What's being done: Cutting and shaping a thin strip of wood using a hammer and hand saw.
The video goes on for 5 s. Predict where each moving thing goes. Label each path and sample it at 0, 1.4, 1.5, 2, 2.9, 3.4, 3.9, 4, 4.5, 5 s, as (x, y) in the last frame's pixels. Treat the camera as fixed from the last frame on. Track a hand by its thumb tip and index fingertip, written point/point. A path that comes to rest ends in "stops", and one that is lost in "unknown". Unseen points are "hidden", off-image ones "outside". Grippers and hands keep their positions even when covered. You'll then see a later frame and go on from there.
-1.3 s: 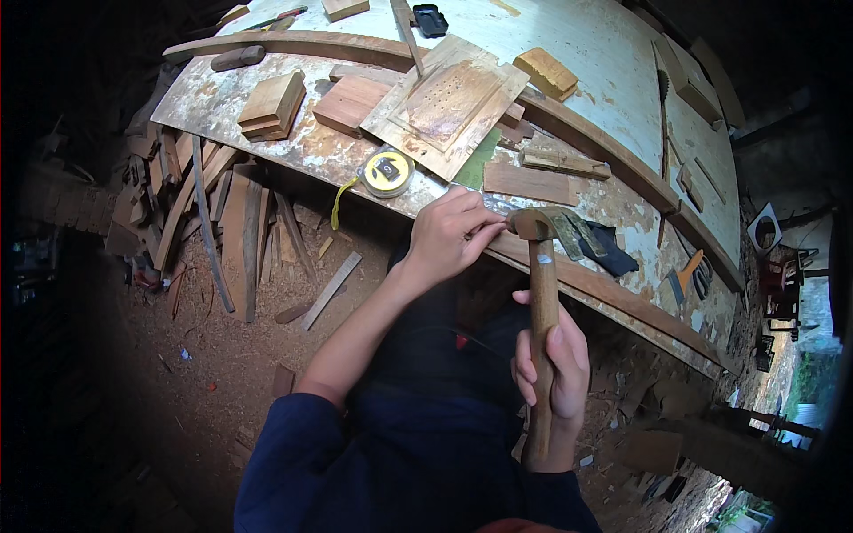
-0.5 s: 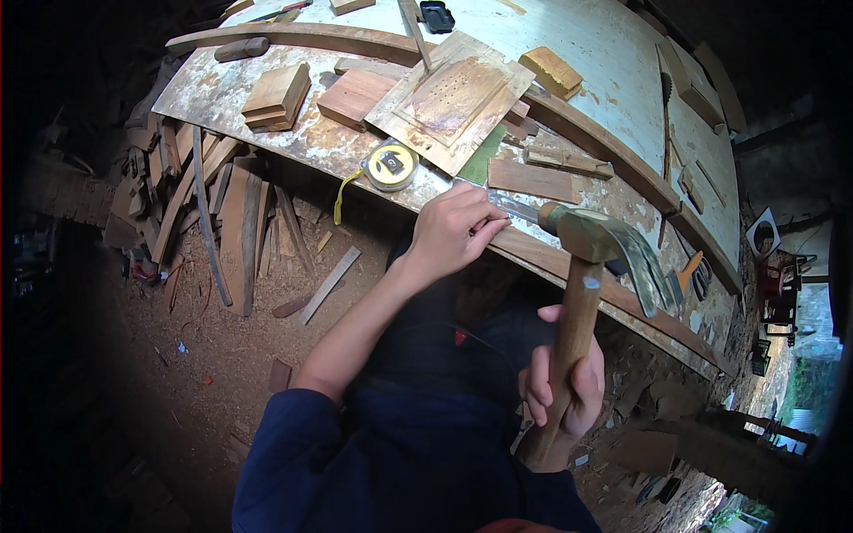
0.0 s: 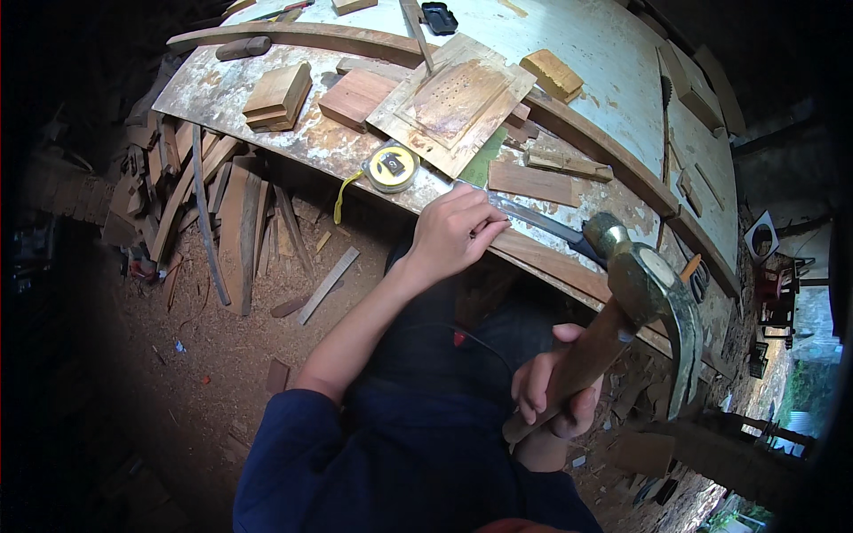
claw hammer with wooden handle: (606, 336) (580, 237) (582, 238) (652, 226) (680, 237) stops
hand saw with black wrapped handle: (549, 225) (549, 225) (549, 225) (549, 225) (549, 225) (574, 233) (660, 253) (655, 268) (533, 302) (542, 332)
long thin wood strip: (589, 281) (623, 300) (623, 300) (623, 300) (638, 309) (634, 307) (644, 312) (650, 314) (630, 311) (628, 332)
left hand: (499, 225)/(493, 223) (477, 190)/(482, 177) (491, 198)/(489, 161) (495, 220)/(501, 185) (502, 257)/(509, 227) (511, 263)/(517, 230) (563, 295)/(571, 259) (567, 298)/(576, 261) (514, 265)/(516, 298) (547, 305)/(538, 325)
right hand: (588, 382)/(547, 307) (568, 255)/(574, 227) (571, 255)/(574, 228) (643, 223)/(657, 211) (610, 261)/(623, 239) (617, 271)/(628, 262) (650, 327)/(653, 314) (631, 338)/(630, 328) (514, 364)/(518, 356) (521, 382)/(527, 370)

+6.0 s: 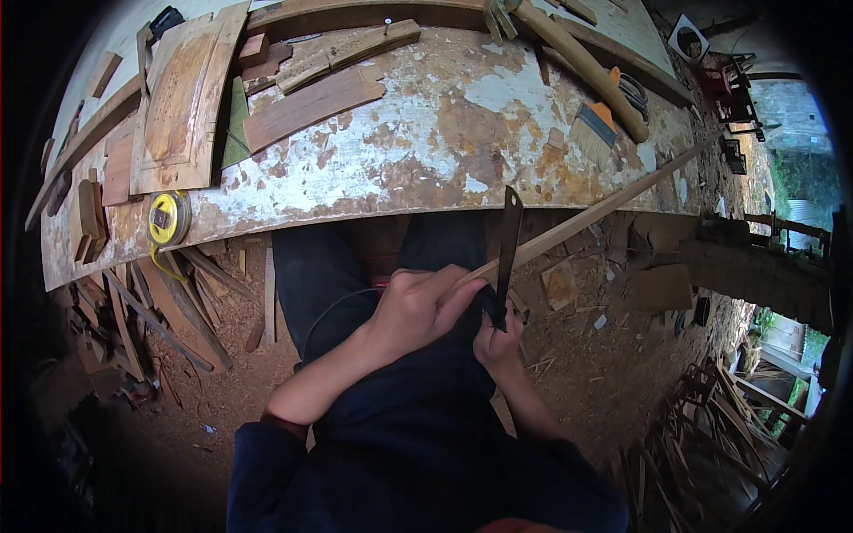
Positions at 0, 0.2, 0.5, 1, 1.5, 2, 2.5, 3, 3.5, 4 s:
hand saw with black wrapped handle: (505, 264) (495, 282) (493, 277) (487, 284) (490, 267) (490, 260) (485, 275) (481, 283) (474, 282) (510, 273)
long thin wood strip: (584, 217) (587, 215) (585, 215) (580, 218) (590, 205) (587, 205) (588, 204) (577, 208) (570, 203) (589, 202)
left hand: (477, 285)/(470, 278) (475, 284)/(470, 279) (476, 289)/(474, 284) (475, 294)/(469, 286) (470, 292)/(464, 287) (468, 299)/(457, 296) (464, 296)/(457, 289) (467, 296)/(458, 289) (459, 296)/(454, 287) (473, 308)/(464, 296)
right hand: (485, 312)/(487, 300) (479, 311)/(483, 299) (475, 311)/(482, 297) (471, 310)/(474, 297) (468, 308)/(470, 297) (471, 305)/(470, 303) (468, 301)/(468, 302) (466, 304)/(466, 299) (460, 305)/(460, 296) (468, 297)/(469, 295)

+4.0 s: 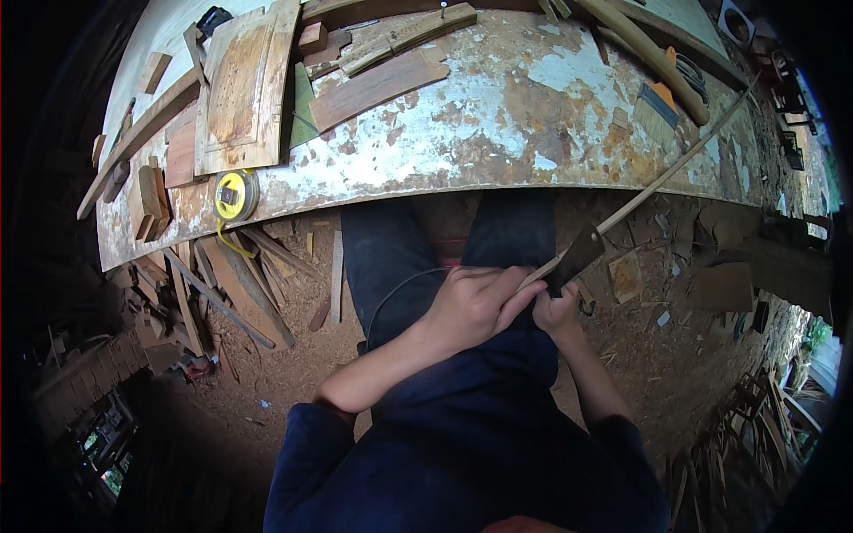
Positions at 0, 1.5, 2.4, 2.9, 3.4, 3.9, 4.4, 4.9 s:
hand saw with black wrapped handle: (576, 259) (530, 268) (549, 243) (549, 251) (536, 263) (518, 247) (529, 256) (536, 260)
long thin wood strip: (653, 187) (647, 181) (645, 185) (642, 181) (643, 183) (639, 176) (636, 181) (634, 184)
left hand: (538, 288)/(531, 276) (519, 277)/(516, 269) (520, 284)/(517, 273) (522, 292)/(518, 277) (515, 288)/(510, 277) (501, 279)/(495, 269) (510, 279)/(505, 267) (509, 284)/(506, 270)
right hand: (534, 281)/(535, 279) (523, 287)/(525, 275) (524, 284)/(523, 281) (524, 282)/(523, 283) (521, 287)/(516, 278) (513, 285)/(512, 272) stops

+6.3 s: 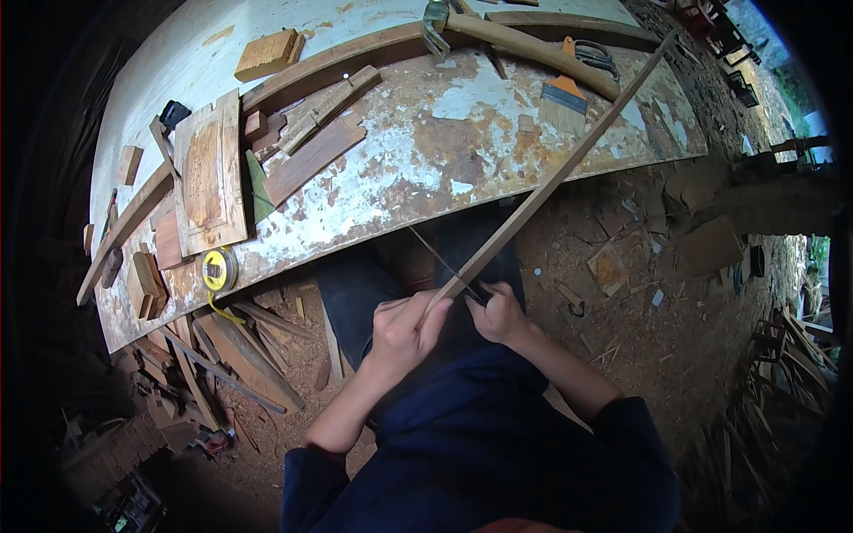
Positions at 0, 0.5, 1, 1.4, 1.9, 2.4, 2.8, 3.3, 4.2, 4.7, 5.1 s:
hand saw with black wrapped handle: (450, 268) (467, 265) (483, 268) (480, 281) (466, 280) (464, 279) (447, 271) (470, 277) (460, 285) (458, 283) (444, 278)
long thin wood strip: (562, 172) (553, 173) stops

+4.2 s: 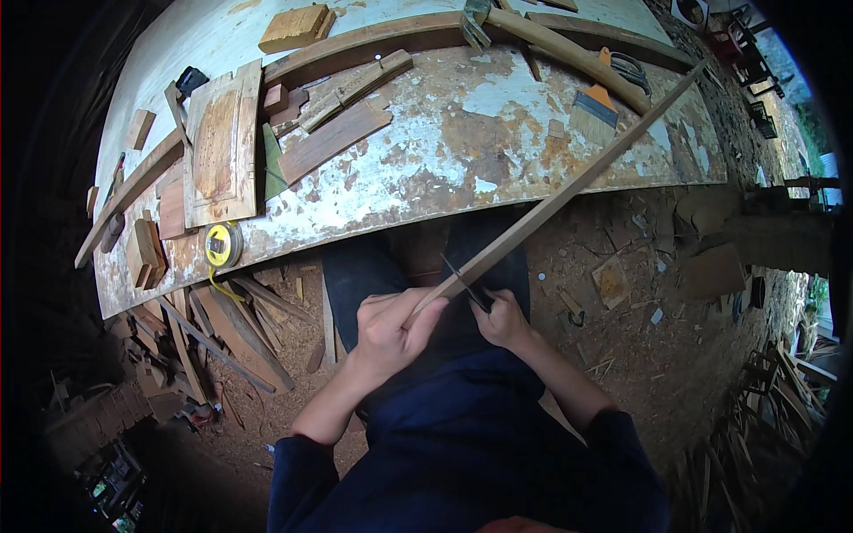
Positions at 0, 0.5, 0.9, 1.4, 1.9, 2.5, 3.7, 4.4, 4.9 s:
hand saw with black wrapped handle: (465, 284) (463, 282) (450, 275) (454, 266) (494, 263) (467, 291) (462, 268) (486, 269) (494, 268)
left hand: (442, 299)/(440, 290) (440, 298)/(437, 289) (441, 297)/(439, 288) (440, 293)/(436, 286) (448, 296)/(446, 288) (435, 306)/(431, 296) (405, 262)/(435, 309) (443, 282)/(444, 280) (449, 290)/(445, 290)
right hand: (471, 302)/(468, 289) (467, 300)/(469, 300) (468, 297)/(466, 290) (469, 296)/(466, 290) (471, 290)/(470, 290) (462, 299)/(466, 304) (484, 314)/(482, 307) (501, 319)/(509, 305) (497, 317)/(503, 304)

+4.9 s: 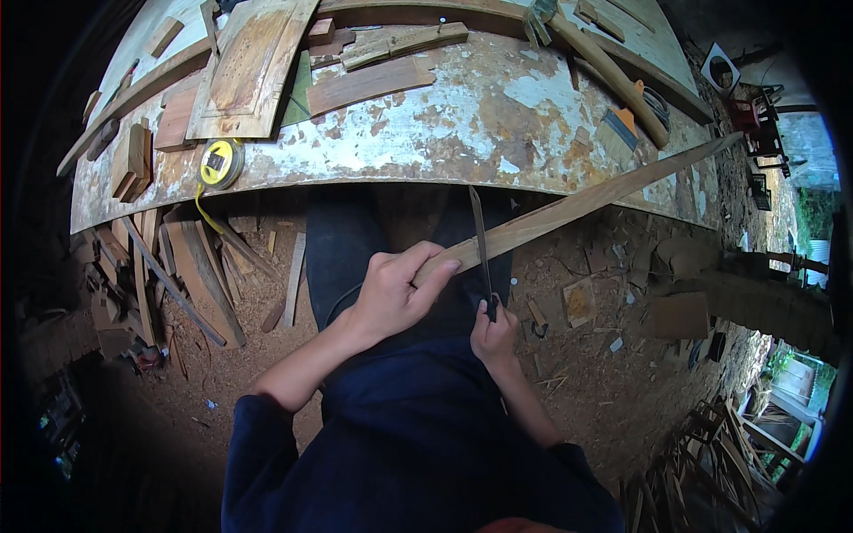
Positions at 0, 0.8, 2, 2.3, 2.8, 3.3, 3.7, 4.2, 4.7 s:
hand saw with black wrapped handle: (484, 257) (466, 258) (452, 248) (451, 256) (439, 244) (461, 236) (458, 225) (461, 232) (461, 244)
long thin wood strip: (593, 197) (564, 178) (579, 181) (585, 179) (592, 176) (604, 170) (605, 163) (603, 168) (593, 171)
left hand: (450, 262)/(445, 261) (429, 242)/(423, 235) (427, 260)/(418, 250) (427, 257)/(420, 248) (424, 254)/(421, 245) (433, 255)/(421, 248) (430, 245)/(424, 239) (430, 251)/(423, 245) (435, 259)/(428, 251)
right hand: (478, 306)/(485, 295) (475, 295)/(479, 284) (456, 277)/(460, 262) (455, 274)/(461, 258) (448, 266)/(452, 251) (452, 259)/(455, 250) (457, 254)/(456, 248) (457, 256)/(457, 244) (458, 262)/(460, 249)

